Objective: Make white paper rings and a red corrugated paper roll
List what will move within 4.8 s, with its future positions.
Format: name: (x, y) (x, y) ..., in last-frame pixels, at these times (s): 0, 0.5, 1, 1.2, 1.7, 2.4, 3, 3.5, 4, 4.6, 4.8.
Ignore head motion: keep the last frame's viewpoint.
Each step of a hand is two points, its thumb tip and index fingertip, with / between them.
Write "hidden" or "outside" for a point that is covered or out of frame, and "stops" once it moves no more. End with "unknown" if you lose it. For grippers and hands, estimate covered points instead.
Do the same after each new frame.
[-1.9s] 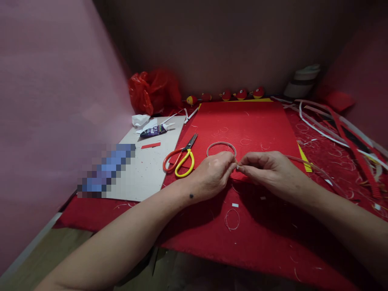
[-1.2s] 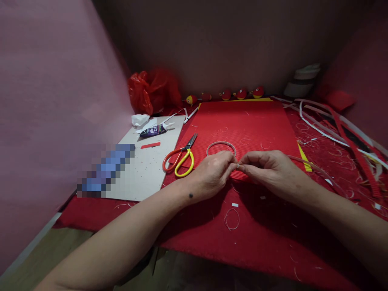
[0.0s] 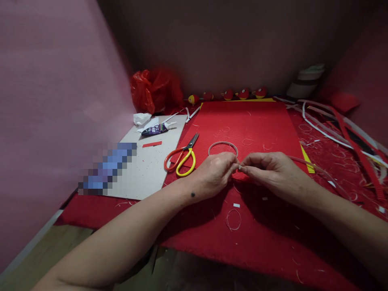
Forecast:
long translucent white paper strip: (306, 162) (307, 163) (310, 162) (309, 163) (312, 164) (318, 161) (322, 162) (325, 163) (328, 163) (337, 166) (334, 167)
left hand: (238, 166)/(237, 173) (236, 165)/(237, 172) (241, 165)/(238, 168) (238, 164)/(238, 169) (232, 161)/(233, 166) (258, 226)/(252, 221) (383, 159)/outside (380, 144)/(356, 149) unknown
right hand: (241, 167)/(242, 177) (240, 166)/(243, 177) (241, 165)/(244, 175) (242, 166)/(243, 175) (243, 163)/(243, 169) (242, 161)/(236, 169) unknown

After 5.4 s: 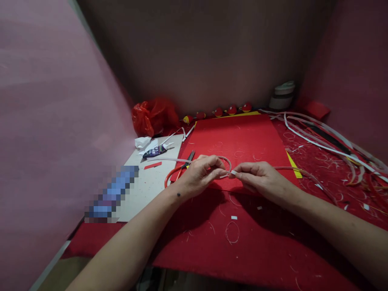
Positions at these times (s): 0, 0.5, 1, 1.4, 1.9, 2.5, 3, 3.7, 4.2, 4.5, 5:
shorter white paper strip: (185, 161) (189, 164) (190, 167) stops
left hand: (225, 171)/(224, 174) (229, 177)/(228, 180) (229, 177)/(226, 181) (231, 179)/(225, 183) (229, 179)/(225, 183) (228, 181)/(226, 185) (229, 182)/(230, 185) (227, 183)/(229, 185) (225, 182)/(227, 184) (228, 183)/(230, 186) (223, 178)/(224, 182)
right hand: (233, 174)/(233, 182) (232, 177)/(233, 187) (232, 180)/(230, 189) (233, 180)/(230, 189) (234, 180)/(232, 191) (232, 182)/(235, 193) (234, 183)/(242, 194) (236, 183)/(237, 190) (229, 191)/(238, 193) (236, 185)/(239, 192) (236, 181)/(235, 185)

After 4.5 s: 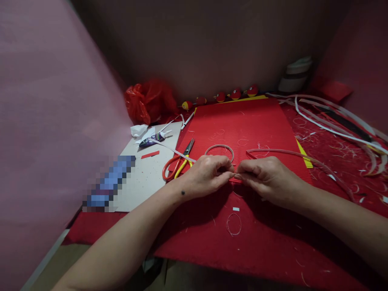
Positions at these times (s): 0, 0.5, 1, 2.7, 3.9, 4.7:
long translucent white paper strip: (311, 158) (311, 160) (312, 160) (275, 149) (286, 139) (299, 128)
left hand: (230, 174)/(232, 176) (224, 168)/(226, 172) (230, 172)/(230, 175) (213, 158)/(208, 160) (217, 160)/(218, 159) (178, 171)/(175, 166)
right hand: (239, 175)/(241, 182) (239, 172)/(238, 175) (245, 173)/(243, 180) (287, 146)/(291, 153) (233, 165)/(229, 168) (243, 155)/(242, 159)

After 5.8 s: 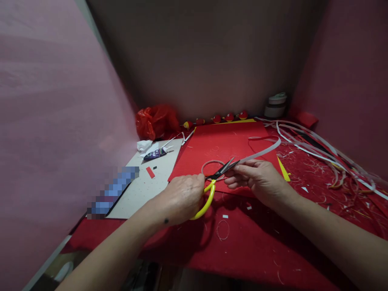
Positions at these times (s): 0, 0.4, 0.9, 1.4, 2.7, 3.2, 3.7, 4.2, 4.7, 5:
red and yellow handled scissors: (210, 184) (209, 184) (208, 185) (208, 176) (205, 166) (208, 181) (208, 181) (208, 181) (200, 160) (205, 161)
long translucent white paper strip: (273, 147) (272, 146) (272, 147) (270, 148) (270, 154) (271, 153) (270, 153) (269, 153) (268, 152) (266, 155)
left hand: (203, 197)/(199, 194) (203, 196)/(201, 191) (202, 194)/(199, 191) (206, 189)/(202, 188) (199, 179)/(199, 177) (200, 188)/(196, 186) (201, 187)/(198, 186) (204, 188)/(198, 188) (213, 174)/(207, 173) (224, 174)/(216, 170)

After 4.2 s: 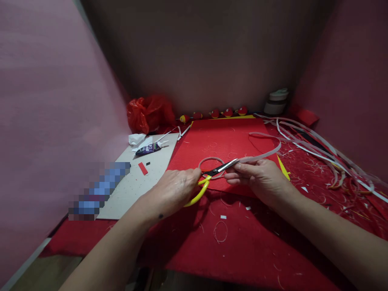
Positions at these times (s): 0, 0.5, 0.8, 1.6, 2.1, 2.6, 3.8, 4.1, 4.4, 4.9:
red and yellow handled scissors: (206, 180) (199, 157) (204, 159) (191, 154) (194, 154) (204, 160) (172, 164) stops
long translucent white paper strip: (273, 151) (273, 150) (271, 153) (270, 158) (268, 157) (263, 153) (274, 154) (272, 153) (276, 152) (261, 148)
left hand: (201, 187)/(195, 186) (212, 173)/(205, 171) (224, 173)/(215, 168) (211, 164)/(206, 159) (213, 166)/(208, 161) (221, 172)/(217, 168) (223, 176)/(225, 177) (218, 175)/(220, 178) (221, 171)/(221, 176) (223, 169)/(223, 171)
right hand: (233, 166)/(233, 165) (233, 166)/(231, 168) (234, 166)/(231, 169) (240, 164)/(233, 167) (236, 171)/(231, 171) (231, 175)/(228, 177) (237, 165)/(236, 169) (236, 166)/(234, 169) (234, 166)/(232, 170) (231, 167)/(230, 174)

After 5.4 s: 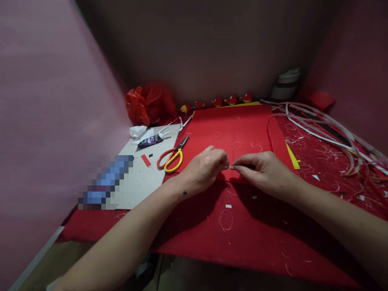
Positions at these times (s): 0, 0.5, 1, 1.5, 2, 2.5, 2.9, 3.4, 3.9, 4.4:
red and yellow handled scissors: (174, 154) (174, 154) (174, 154) (174, 154) (174, 154) (174, 154) (174, 154) (175, 155) (170, 156) (212, 210)
long translucent white paper strip: (272, 142) (272, 145) (271, 146) (272, 146) (273, 144) (272, 144) (267, 142) (264, 139) stops
left hand: (224, 164)/(227, 168) (224, 168)/(226, 171) (223, 169)/(225, 173) (226, 171)/(228, 167) (225, 171)/(229, 173) (221, 170)/(227, 171) (221, 169)/(227, 161) (182, 155)/(178, 148) (179, 176)/(183, 168) (217, 240)/(228, 228)
right hand: (237, 167)/(231, 172) (236, 171)/(231, 176) (234, 173)/(231, 177) (233, 174)/(234, 180) (236, 173)/(233, 179) (236, 173)/(230, 176) (235, 170)/(233, 178) (234, 165)/(234, 172) (233, 163)/(234, 170) (233, 162)/(237, 171)

